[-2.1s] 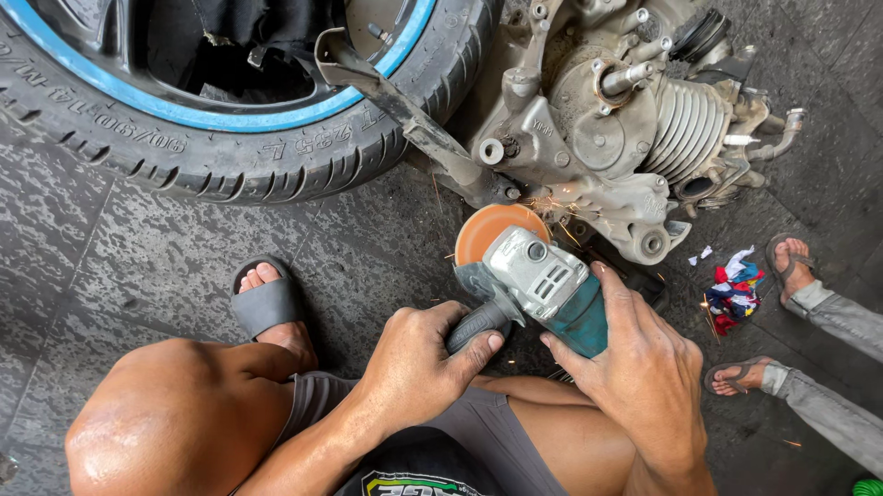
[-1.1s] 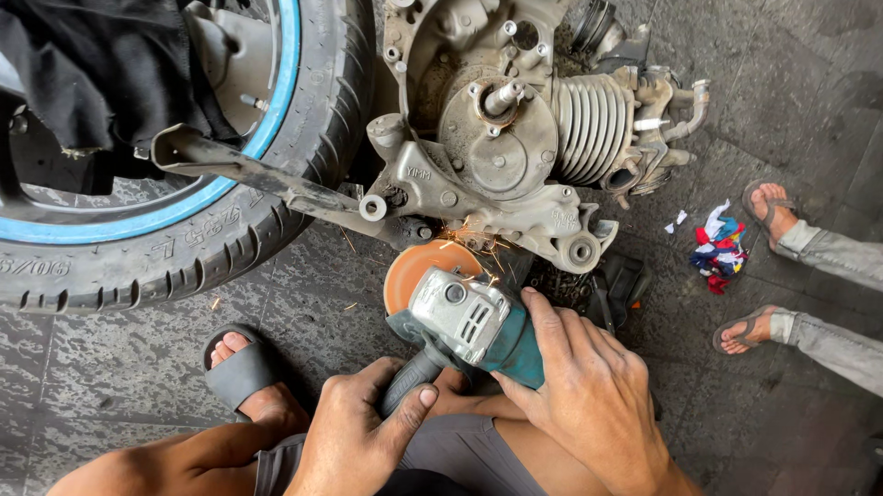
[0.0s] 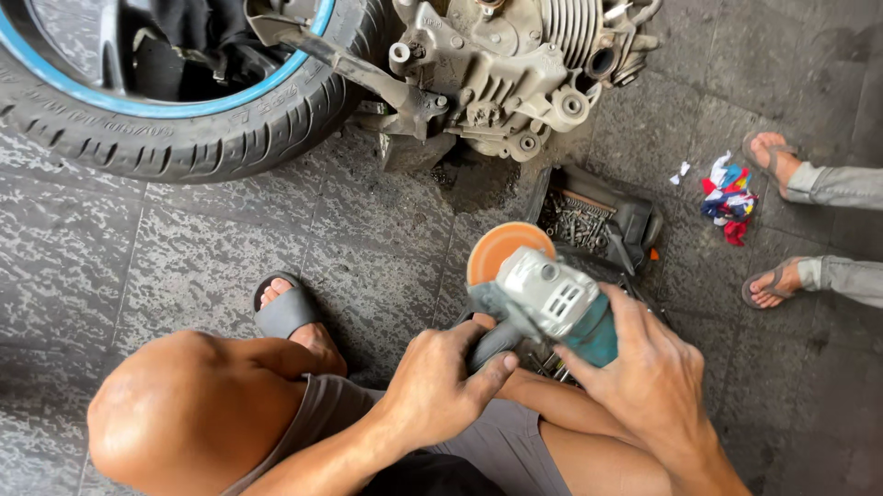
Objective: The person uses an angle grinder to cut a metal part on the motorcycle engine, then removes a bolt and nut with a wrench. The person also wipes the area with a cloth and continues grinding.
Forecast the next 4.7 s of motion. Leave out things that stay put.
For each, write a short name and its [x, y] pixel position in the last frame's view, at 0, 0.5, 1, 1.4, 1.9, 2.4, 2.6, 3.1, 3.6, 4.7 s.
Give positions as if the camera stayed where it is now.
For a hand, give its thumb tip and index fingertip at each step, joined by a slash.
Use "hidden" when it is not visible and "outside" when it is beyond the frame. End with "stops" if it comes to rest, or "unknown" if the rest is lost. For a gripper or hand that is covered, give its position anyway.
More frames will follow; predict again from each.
teal angle grinder: [549, 296] [864, 364] [804, 404] [723, 490] outside outside outside stops
left hand: [502, 362]/[491, 352] [723, 403]/[693, 365] [682, 429]/[642, 383] [608, 445]/[612, 403] [545, 252]/[536, 235] [522, 257]/[514, 243] [519, 265]/[509, 250] [484, 241]/[475, 227] [468, 240]/[459, 227] [466, 239]/[455, 220]
right hand: [563, 352]/[608, 285] [808, 347]/[831, 320] [783, 418]/[761, 361] [642, 451]/[645, 453] outside outside [551, 432]/[564, 431] [626, 408]/[650, 416] [482, 402]/[484, 399] [616, 415]/[634, 441]

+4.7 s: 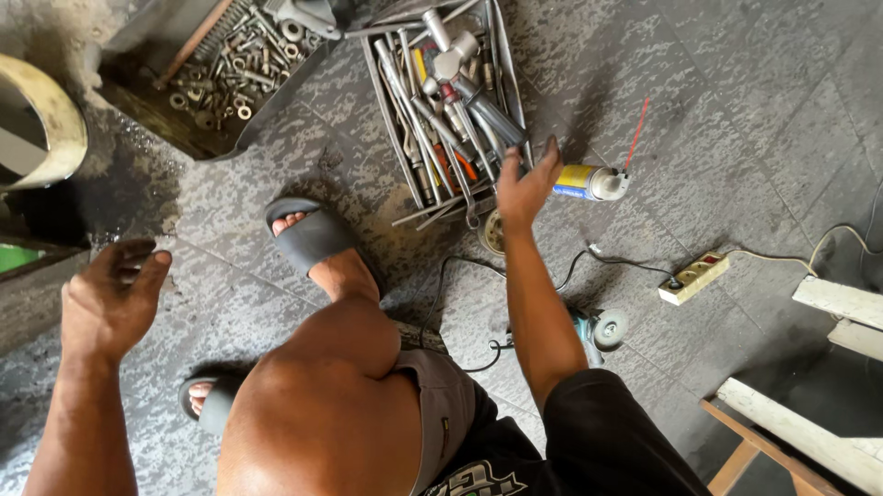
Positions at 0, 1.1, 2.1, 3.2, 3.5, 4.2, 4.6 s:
silver offset ring wrench: hidden [510, 77] outside outside outside outside [150, 170]
left hand: [167, 254]/[143, 245] [94, 337]/[65, 326] outside outside outside outside [149, 457]/[112, 467]
right hand: [511, 140]/[557, 129] [520, 33]/[503, 41] outside outside outside outside [177, 284]/[183, 276]

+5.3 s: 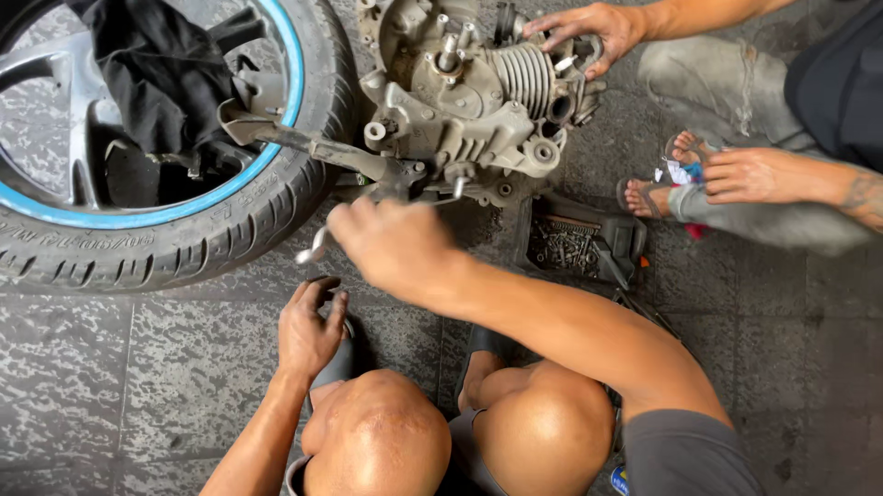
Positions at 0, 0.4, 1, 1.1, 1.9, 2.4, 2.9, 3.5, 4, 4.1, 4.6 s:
silver offset ring wrench: [389, 218] [467, 221] [465, 233] [474, 246] hidden hidden hidden hidden hidden hidden hidden
left hand: [341, 295]/[334, 281] [318, 294]/[316, 291] [486, 227]/[479, 237] [497, 245]/[486, 258] [426, 178]/[449, 215] [271, 329]/[285, 332] [250, 353]/[257, 361] [249, 354]/[254, 360] [267, 356]/[271, 362] [268, 355]/[272, 360] [275, 352]/[280, 359]
right hand: [367, 242]/[365, 229] [465, 257]/[468, 248] [449, 271]/[455, 259] [481, 294]/[478, 291] [530, 269]/[517, 268] [450, 169]/[474, 175] [440, 174]/[456, 183] [444, 177]/[422, 186] [441, 177]/[469, 180] [458, 181]/[454, 183] [434, 194]/[456, 180]

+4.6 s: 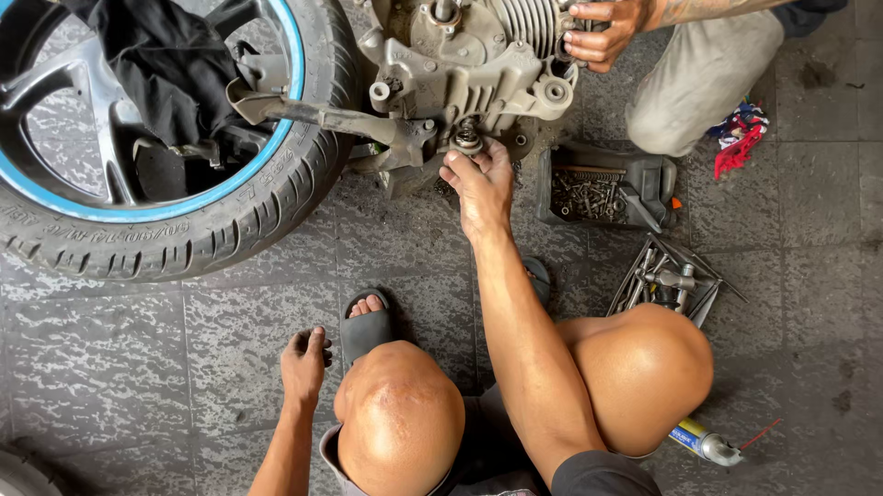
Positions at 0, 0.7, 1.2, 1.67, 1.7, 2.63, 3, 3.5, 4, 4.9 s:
round metal drain plug: [468, 141] [470, 161] [526, 192] [507, 241] [498, 244] [560, 221] [587, 210] [608, 207] hidden hidden
small coil spring: [468, 125] [468, 125] [468, 125] [468, 125] [468, 125] [468, 125] [468, 125] [468, 125] [468, 125] [478, 159]
left hand: [318, 329]/[324, 335] [321, 328]/[327, 334] [329, 323]/[333, 329] [307, 345]/[311, 350] [304, 348]/[308, 354] [306, 350]/[310, 357] [308, 351]/[310, 359] [310, 348]/[313, 356] stops
right hand: [450, 154]/[472, 136] [460, 179]/[481, 147] [513, 210]/[532, 181] [490, 234]/[503, 222] [487, 237]/[501, 226] [577, 226]/[547, 207] [602, 214]/[575, 194] [606, 189]/[619, 190] [498, 197]/[499, 197] [472, 178]/[470, 179]

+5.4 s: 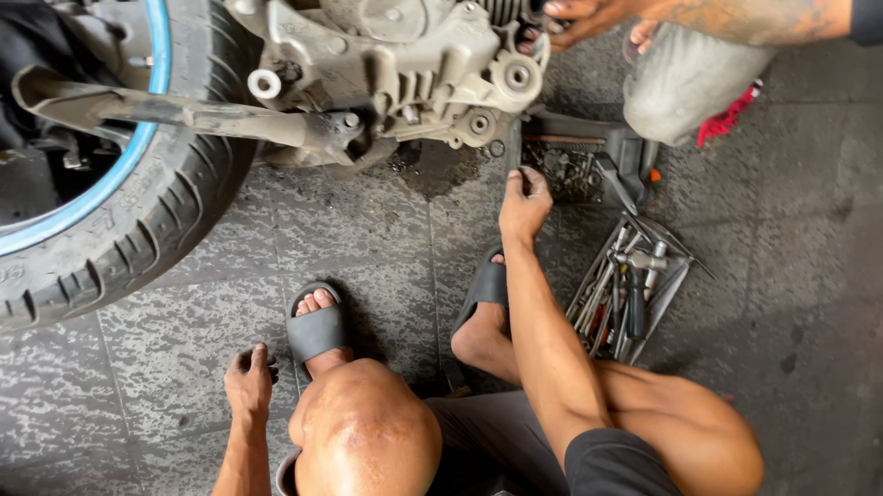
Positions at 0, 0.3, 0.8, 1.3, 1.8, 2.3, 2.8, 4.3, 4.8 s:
small oil strainer: hidden hidden [420, 128] [524, 188] hidden hidden hidden hidden hidden
black rubber O-ring: [497, 149] [497, 149] [497, 149] [497, 149] [501, 159] [505, 169] [509, 179] hidden hidden
black cloth: [30, 83] [30, 83] [30, 83] [30, 83] [30, 83] [30, 83] hidden outside [66, 372]
left hand: [260, 340]/[266, 347] [258, 340]/[264, 347] [254, 339]/[260, 345] [259, 336]/[265, 344] [253, 346]/[261, 352] [258, 349]/[267, 356] [262, 338]/[271, 344] outside [24, 381]/[44, 339]
right hand: [517, 164]/[519, 163] [430, 141]/[430, 153] [402, 125]/[402, 134] [513, 170]/[522, 172] [477, 167]/[507, 148] [479, 156]/[497, 153] [506, 172]/[504, 172] [368, 314]/[344, 256] [102, 389]/[104, 376]

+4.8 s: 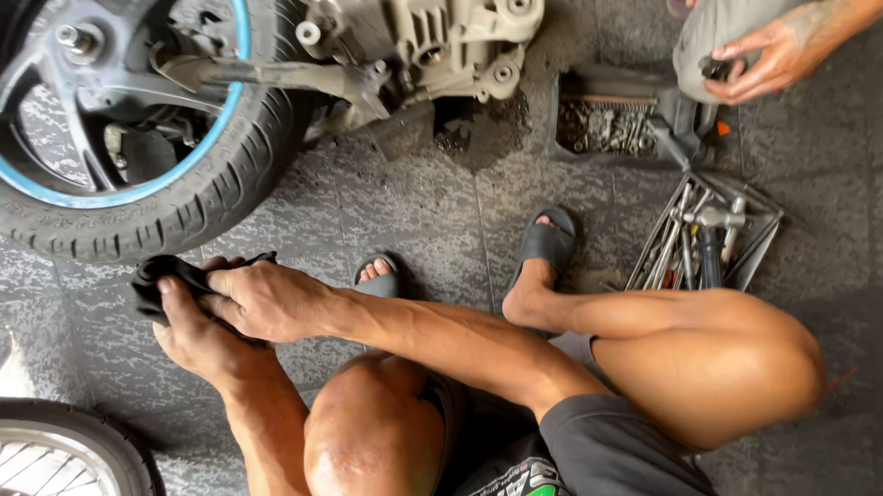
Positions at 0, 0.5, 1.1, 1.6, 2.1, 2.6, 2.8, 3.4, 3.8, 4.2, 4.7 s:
black rubber O-ring: hidden hidden hidden hidden hidden [325, 225] [331, 222] [575, 156] [617, 112] hidden hidden
black cloth: [186, 287] [221, 275] [229, 256] [227, 259] [275, 250] [291, 251] [287, 249] [239, 297] [264, 274] [151, 236] [37, 64]
left hand: [159, 279]/[172, 257] [197, 266]/[228, 242] [217, 252]/[237, 238] [187, 250]/[214, 234] [260, 233]/[284, 226] [282, 232]/[290, 221] [279, 235]/[280, 220] [238, 288]/[234, 270] [254, 264]/[245, 257] [155, 226]/[153, 217] [175, 86]/[132, 48]
right hand: [210, 303]/[212, 299] [262, 299]/[264, 284] [276, 290]/[267, 261] [289, 266]/[294, 249] [296, 259]/[305, 247] [326, 228]/[322, 215] [330, 228]/[329, 216] [556, 145]/[562, 140] [617, 91]/[623, 87] [574, 126]/[582, 118] [756, 28]/[759, 27]

